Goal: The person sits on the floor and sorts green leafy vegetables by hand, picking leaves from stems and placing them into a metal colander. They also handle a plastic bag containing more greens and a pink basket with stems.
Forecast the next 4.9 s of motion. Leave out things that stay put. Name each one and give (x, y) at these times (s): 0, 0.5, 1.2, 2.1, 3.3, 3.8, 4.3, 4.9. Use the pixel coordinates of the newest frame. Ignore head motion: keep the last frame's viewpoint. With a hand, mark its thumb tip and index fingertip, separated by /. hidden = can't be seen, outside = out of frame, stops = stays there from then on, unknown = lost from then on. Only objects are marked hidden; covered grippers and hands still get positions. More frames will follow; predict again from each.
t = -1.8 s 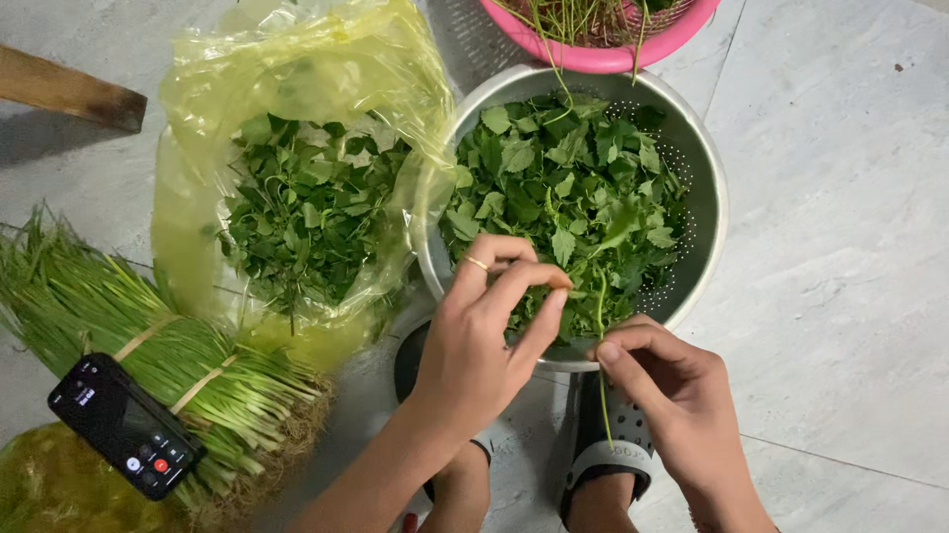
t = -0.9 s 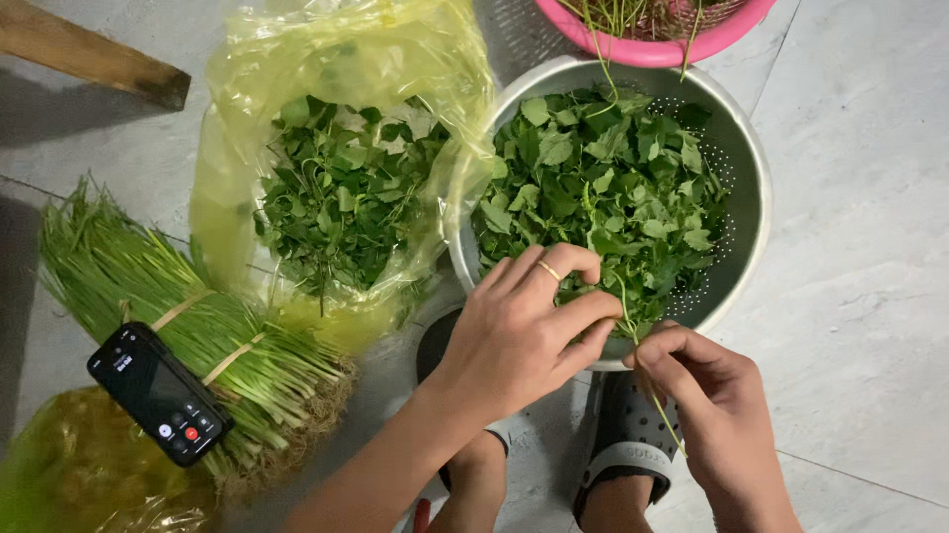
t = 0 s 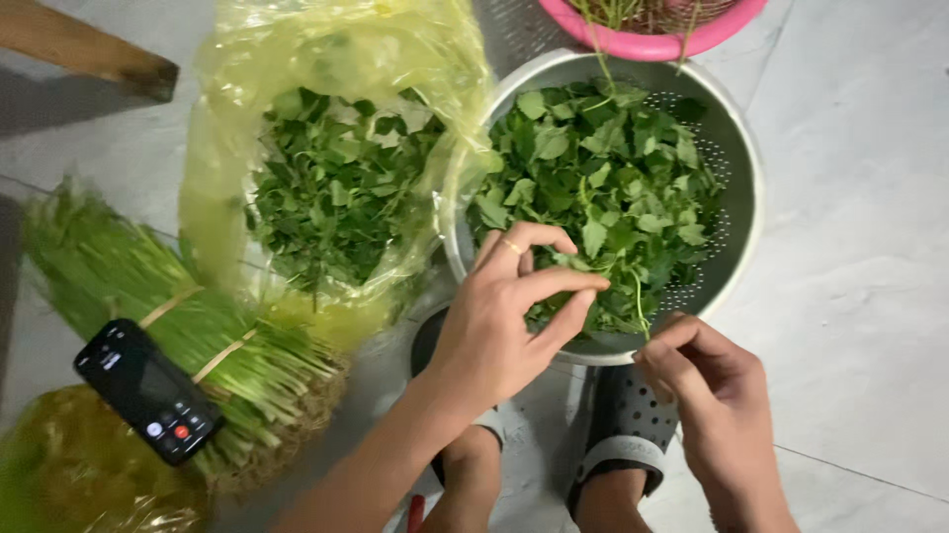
thin green stem with few leaves: (641, 311) (634, 313) (610, 315) hidden hidden hidden hidden hidden
branched leafy sprig: hidden hidden hidden hidden (315, 210) (331, 217) (466, 179) (748, 168)
left hand: (592, 294)/(605, 281) (585, 275)/(587, 243) (583, 279)/(579, 271) (341, 243)/(343, 257) (369, 283)/(375, 279) (406, 304)/(403, 301) (502, 337)/(489, 334) (642, 353)/(581, 325)
right hand: (649, 344)/(650, 373) (638, 348)/(640, 371) (628, 359)/(628, 380) (715, 215)/(698, 211) (537, 444)/(525, 428) (539, 445)/(527, 430) (569, 379)/(558, 366) (641, 329)/(628, 330)

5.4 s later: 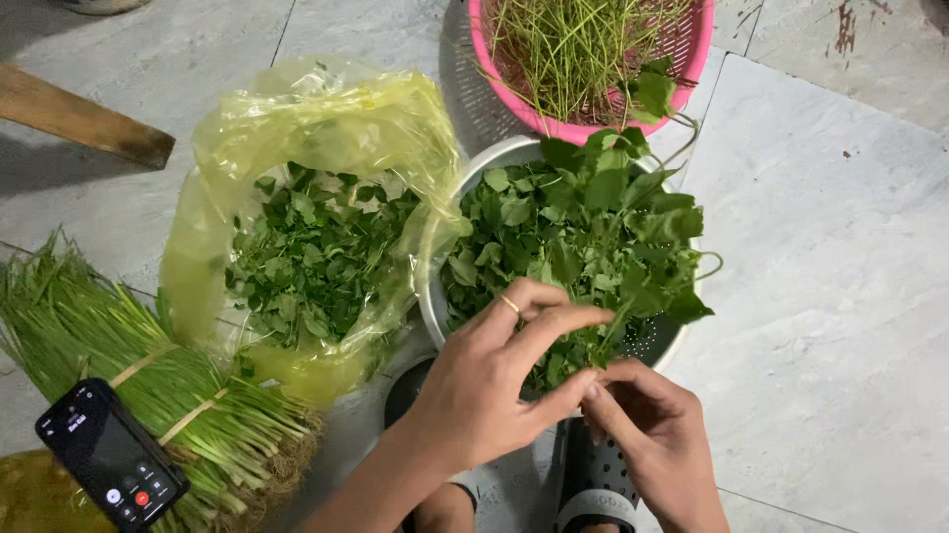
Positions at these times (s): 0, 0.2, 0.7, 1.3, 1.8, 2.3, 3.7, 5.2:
branched leafy sprig: (635, 244) (633, 246) (621, 256) (613, 257) (627, 249) (592, 245) (576, 260) (603, 248)
left hand: (591, 370)/(600, 317) (600, 371)/(599, 328) (576, 362)/(580, 357) (532, 312)/(537, 301) (554, 336)/(567, 311) (567, 347)/(572, 349) (570, 366)/(571, 334) (504, 313)/(521, 315)
right hand: (586, 391)/(585, 395) (587, 393)/(588, 393) (585, 396)/(581, 397) (593, 391)/(584, 387) (608, 392)/(597, 385) (601, 395)/(588, 396) (605, 393)/(589, 394) (651, 386)/(633, 387)

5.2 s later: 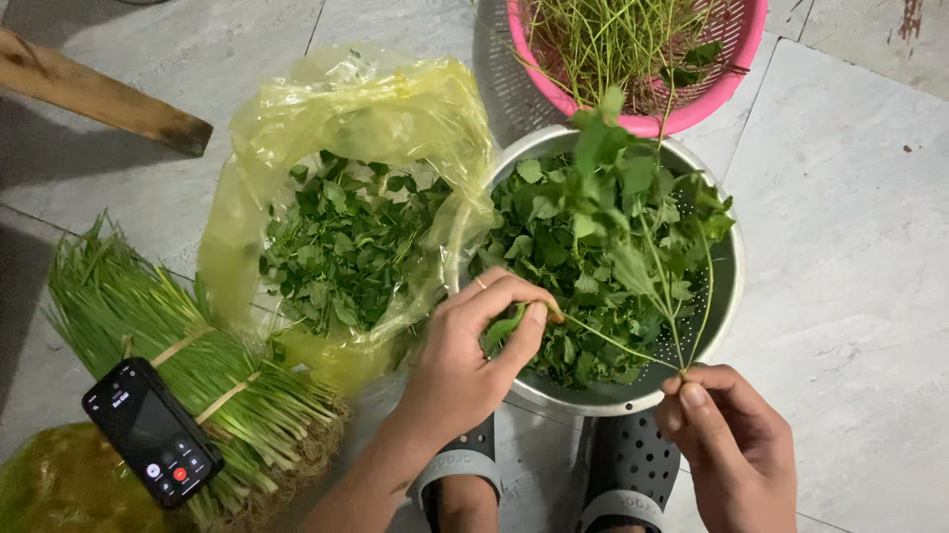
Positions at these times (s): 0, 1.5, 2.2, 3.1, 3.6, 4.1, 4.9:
branched leafy sprig: (645, 244) (668, 236) (666, 242) (678, 242) (682, 247) (651, 252) (674, 298)
left hand: (541, 309)/(558, 312) (561, 301)/(562, 256) (567, 304)/(565, 295) (518, 272)/(525, 274) (562, 304)/(564, 300) (504, 260)/(520, 254) (643, 378)/(644, 360)
right hand: (689, 390)/(670, 389) (700, 396)/(679, 394) (695, 399)/(677, 399) (710, 393)/(690, 395) (715, 401)/(692, 403) (693, 406)/(677, 404) (632, 396)/(616, 363)

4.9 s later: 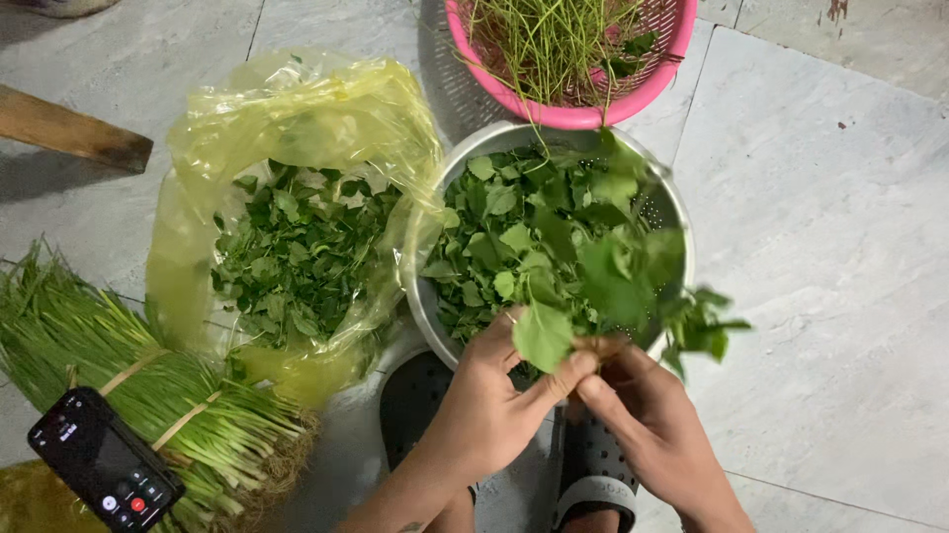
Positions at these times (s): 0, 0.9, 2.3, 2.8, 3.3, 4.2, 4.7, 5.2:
branched leafy sprig: (615, 281) (587, 282) (599, 291) (574, 297) (561, 305) (595, 291) (635, 287) (641, 282)
left hand: (585, 362)/(587, 345) (560, 353)/(564, 337) (547, 333)/(529, 333) (545, 329)/(537, 339) (521, 353)/(527, 347) (538, 345)/(528, 345) (518, 362)/(520, 359) (501, 335)/(503, 339)
right hand: (584, 381)/(570, 350) (597, 358)/(598, 383) (618, 370)/(619, 397) (599, 374)/(618, 407) (587, 385)/(613, 415) (624, 373)/(625, 393) (641, 355)/(640, 365) (643, 355)/(646, 370)

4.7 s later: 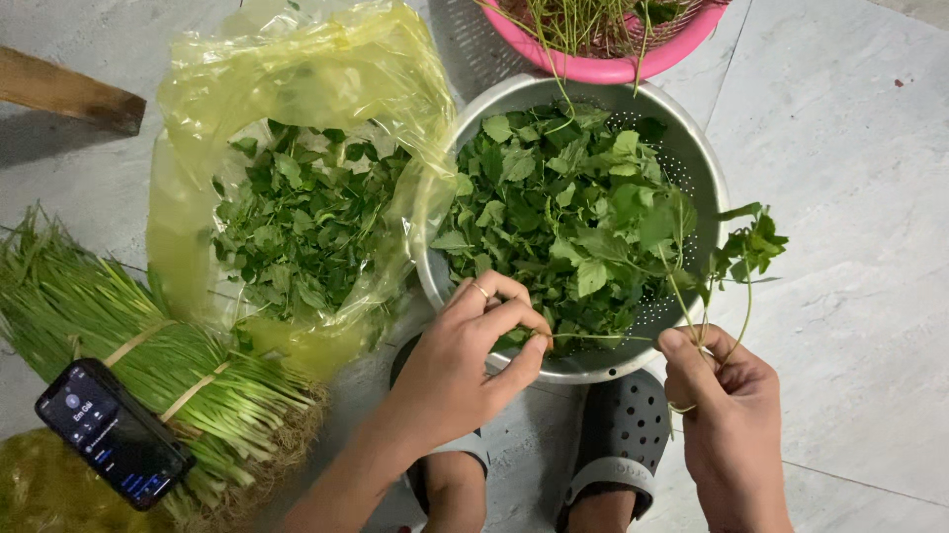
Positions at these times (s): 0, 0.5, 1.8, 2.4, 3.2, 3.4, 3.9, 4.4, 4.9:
branched leafy sprig: (670, 264) (675, 258) (617, 258) (631, 277) (718, 255) (760, 245) (774, 249) (791, 249) (804, 246)
left hand: (541, 344)/(542, 340) (521, 314)/(523, 317) (543, 325)/(556, 295) (584, 365)/(600, 317) (579, 331)/(573, 319) (589, 346)/(575, 337) (600, 352)/(600, 346) (588, 343)/(590, 316) (556, 321)/(556, 317)
right hand: (671, 337)/(668, 347) (674, 337)/(676, 353) (675, 344)/(678, 321) (670, 373)/(646, 372) (643, 362)/(640, 366) (636, 366)/(638, 355) (637, 370)/(635, 364) (651, 361)/(648, 355) (665, 348)/(662, 348)

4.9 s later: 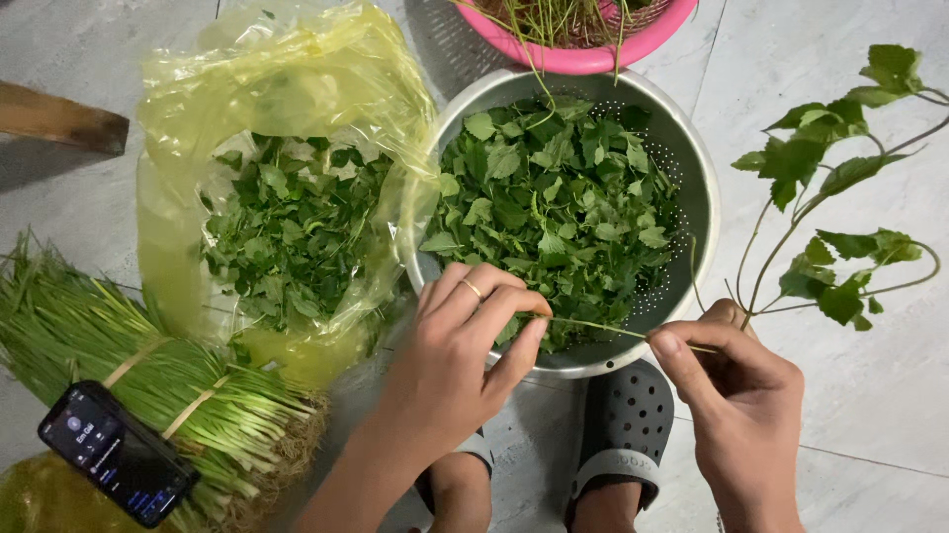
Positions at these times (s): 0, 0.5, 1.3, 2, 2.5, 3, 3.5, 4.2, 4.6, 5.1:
branched leafy sprig: (789, 230) (778, 230) (605, 290) (566, 292) (582, 308) (570, 328) (589, 364) (616, 369) (620, 374) (621, 378)
left hand: (542, 321)/(542, 316) (532, 308)/(537, 306) (579, 345)/(587, 335) (577, 334)/(570, 334) (569, 343)/(564, 329) (533, 294)/(538, 252) (585, 342)/(569, 338) (613, 355)/(602, 350) (614, 363)/(613, 357) (614, 367)/(614, 364)
right hand: (657, 340)/(655, 340) (652, 344)/(649, 342) (566, 415)/(578, 422) (564, 421)/(585, 407) (612, 358)/(608, 370) (605, 368)/(595, 365) (604, 389)/(608, 374) (633, 398)/(626, 385) stops

